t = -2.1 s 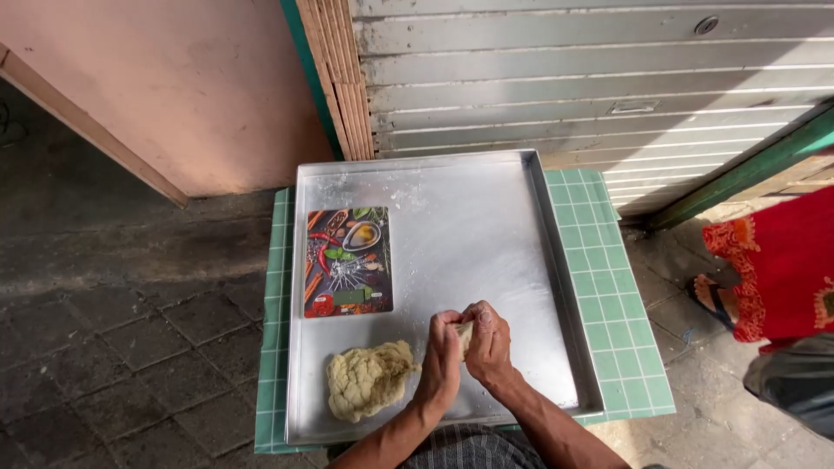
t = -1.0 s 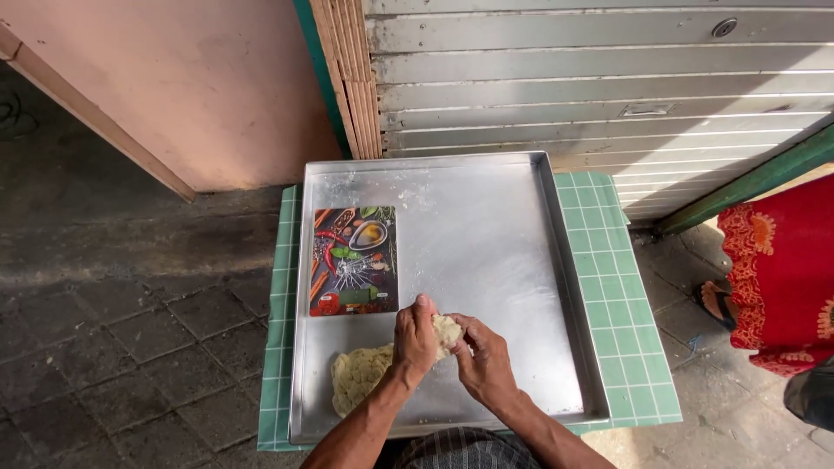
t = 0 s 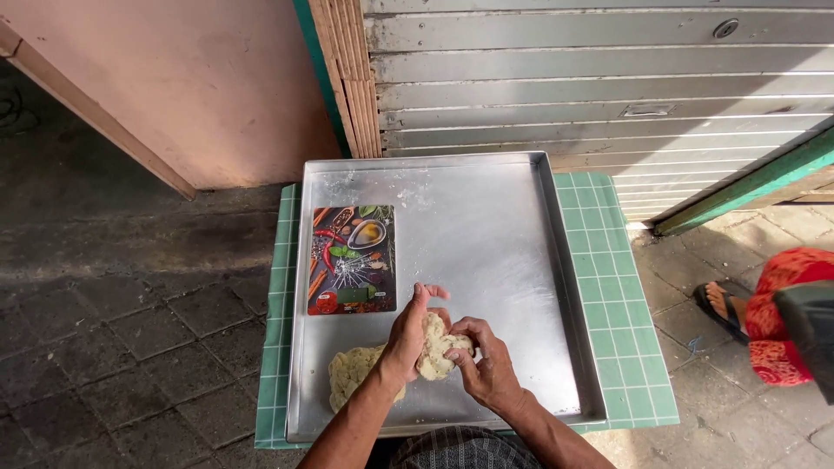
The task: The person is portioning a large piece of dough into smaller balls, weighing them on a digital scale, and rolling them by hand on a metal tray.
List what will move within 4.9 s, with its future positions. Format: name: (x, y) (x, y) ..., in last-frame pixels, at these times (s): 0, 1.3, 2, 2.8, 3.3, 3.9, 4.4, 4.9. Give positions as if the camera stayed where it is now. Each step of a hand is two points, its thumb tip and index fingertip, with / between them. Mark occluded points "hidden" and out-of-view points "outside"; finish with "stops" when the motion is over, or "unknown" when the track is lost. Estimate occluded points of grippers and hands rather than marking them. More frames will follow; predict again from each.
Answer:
small piece of pale dough: (439, 347) (446, 331) (471, 336) (448, 343) (459, 335) stops
left hand: (416, 285)/(447, 299) (403, 303)/(431, 312) (445, 306)/(452, 330) (418, 288)/(447, 325) (411, 297)/(450, 295) (455, 310)/(447, 340) (431, 296)/(442, 315) (439, 326)/(457, 320)
right hand: (451, 351)/(455, 332) (439, 388)/(470, 304) (478, 316)/(485, 313) (464, 326)/(455, 346) (476, 329)/(470, 324) (475, 297)/(472, 292) (441, 360)/(453, 338) (460, 358)/(471, 353)

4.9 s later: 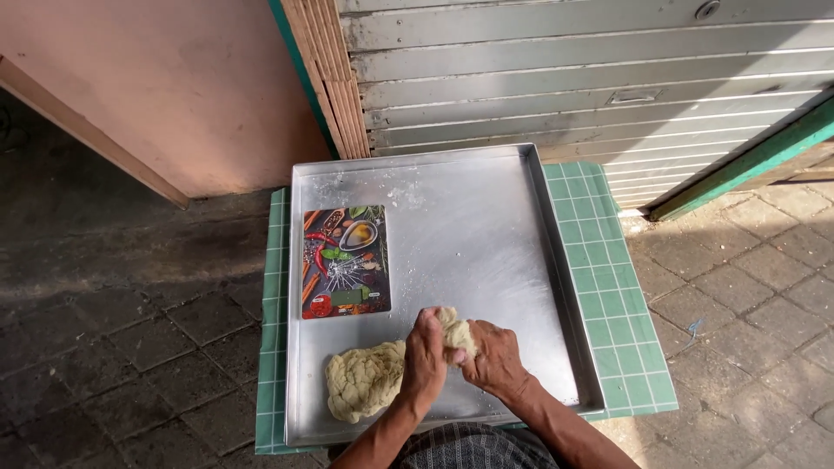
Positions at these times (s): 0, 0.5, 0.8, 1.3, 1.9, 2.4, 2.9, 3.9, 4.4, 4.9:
small piece of pale dough: (456, 334) (456, 325) (449, 341) (439, 335) (452, 332) (444, 334) (452, 335) (442, 336) (434, 329) (441, 325)
left hand: (433, 322)/(452, 315) (435, 308)/(441, 328) (423, 313)/(453, 298) (423, 308)/(431, 329) (430, 316)/(436, 286) (416, 300)/(434, 268) (412, 287)/(437, 319) (416, 306)/(421, 282) (395, 296)/(417, 318) (429, 304)/(440, 298)
right hand: (455, 353)/(466, 348) (474, 318)/(461, 307) (441, 322)/(469, 334) (450, 330)/(432, 320) (493, 309)/(480, 310) (435, 347)/(437, 349) (495, 291)/(484, 284) (451, 338)/(450, 320) (448, 307)/(442, 321) (455, 326)/(446, 317)

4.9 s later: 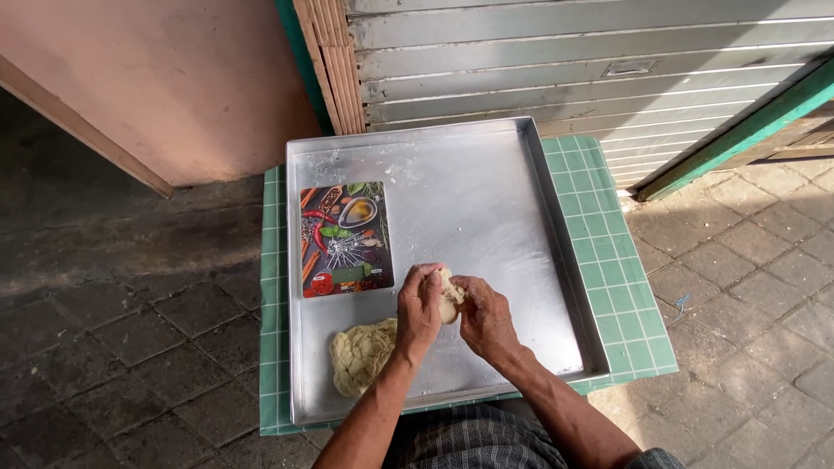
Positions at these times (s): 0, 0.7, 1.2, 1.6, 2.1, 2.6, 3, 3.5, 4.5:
small piece of pale dough: (447, 296) (448, 299) (442, 334) (447, 321) (440, 315) (452, 307) (446, 291) (447, 305) (446, 296)
left hand: (435, 274)/(445, 268) (430, 275)/(444, 272) (438, 301)/(439, 311) (412, 347)/(400, 316) (408, 344)/(401, 332) (417, 349)/(400, 332) (416, 346)/(400, 331) (423, 364)/(419, 343) (445, 408)/(436, 389)
right hand: (461, 297)/(452, 287) (446, 323)/(450, 274) (448, 323)/(442, 327) (456, 335)/(451, 322) (429, 324)/(437, 309) (440, 298)/(448, 255) (424, 271)/(431, 224) (430, 296)/(442, 251) (423, 268)/(435, 229)

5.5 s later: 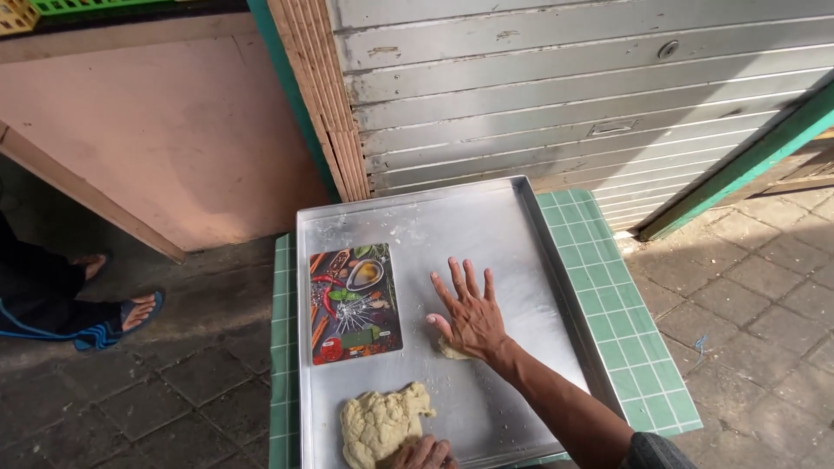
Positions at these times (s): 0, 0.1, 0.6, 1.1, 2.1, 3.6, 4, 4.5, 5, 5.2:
small piece of pale dough: (457, 347) (465, 351) (457, 347) (473, 389) (484, 348) (467, 342) (473, 330) (470, 341) (480, 328) (474, 330)
left hand: (444, 449)/(443, 453) (457, 462)/(449, 461) outside/(446, 468) outside/(445, 468) outside (490, 325)/(479, 321) (461, 293)/(468, 324) (489, 376)/(474, 335) (457, 320)/(463, 319) (462, 360)/(458, 329)
right hand: (429, 318)/(432, 274) (430, 344)/(435, 294) (434, 322)/(443, 278) (454, 432)/(455, 376) (436, 352)/(435, 308) (465, 365)/(473, 304) (466, 361)/(477, 291) (478, 342)/(475, 332) (474, 351)/(483, 355) (459, 369)/(463, 314)

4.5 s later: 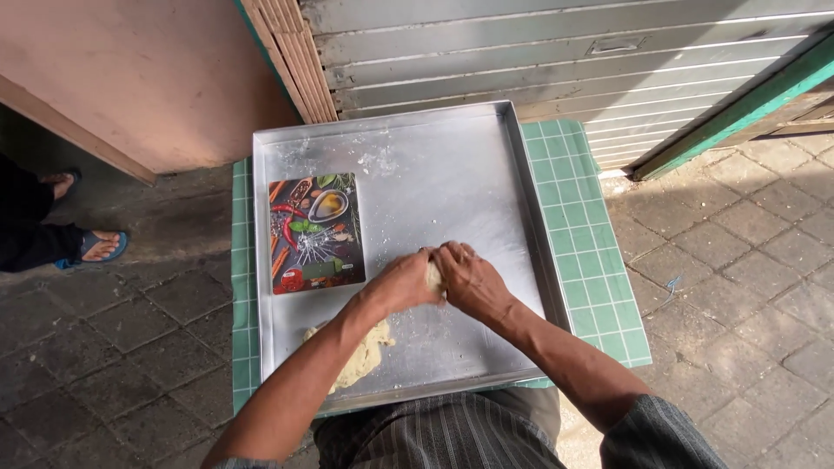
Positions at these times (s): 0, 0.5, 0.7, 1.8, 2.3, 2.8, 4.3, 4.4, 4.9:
small piece of pale dough: (434, 274) (445, 260) (437, 263) (436, 273) (440, 260) (430, 252) (422, 270) (420, 273) (422, 292)
left hand: (448, 308)/(438, 267) (422, 252)/(428, 251) (423, 291)/(422, 261) (417, 247)/(436, 248) (417, 240)/(436, 265) (419, 252)/(421, 229) (394, 240)/(412, 255) (387, 238)/(409, 260) (396, 260)/(416, 241)
right hand: (444, 274)/(441, 264) (437, 283)/(445, 287) (416, 300)/(426, 247) (455, 236)/(458, 213) (448, 260)/(440, 267) (441, 246)/(440, 243) (419, 283)/(438, 252) (403, 301)/(435, 256) (440, 276)/(419, 273)

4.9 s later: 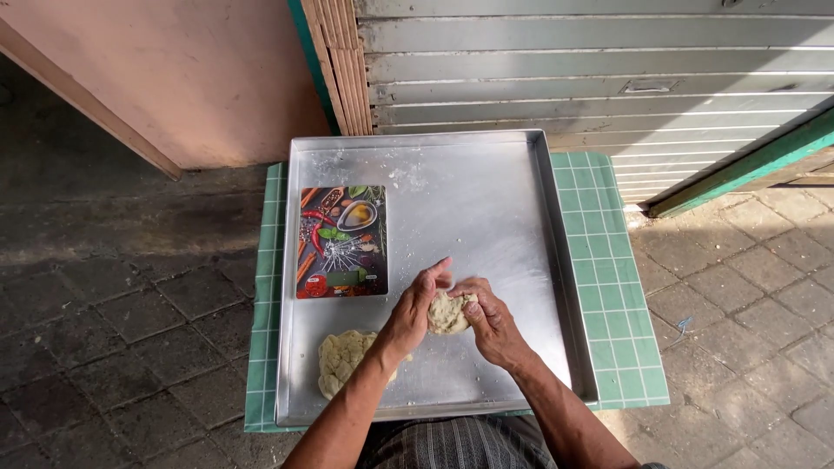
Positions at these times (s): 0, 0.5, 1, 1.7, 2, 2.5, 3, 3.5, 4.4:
small piece of pale dough: (450, 311) (442, 287) (454, 290) (452, 297) (443, 292) (439, 286) (447, 303) (446, 290) (445, 298)
left hand: (429, 278)/(447, 260) (409, 255)/(437, 276) (434, 265)/(443, 246) (428, 256)/(453, 246) (414, 255)/(440, 276) (400, 239)/(430, 247) (420, 255)/(446, 281) (429, 263)/(435, 269) (420, 258)/(442, 282)
right hand: (468, 298)/(446, 293) (429, 304)/(446, 272) (467, 288)/(467, 274) (467, 271)/(464, 285) (473, 278)/(451, 270) (447, 295)/(449, 280) (459, 290)/(459, 283) (452, 294)/(454, 274) (454, 283)/(456, 280)

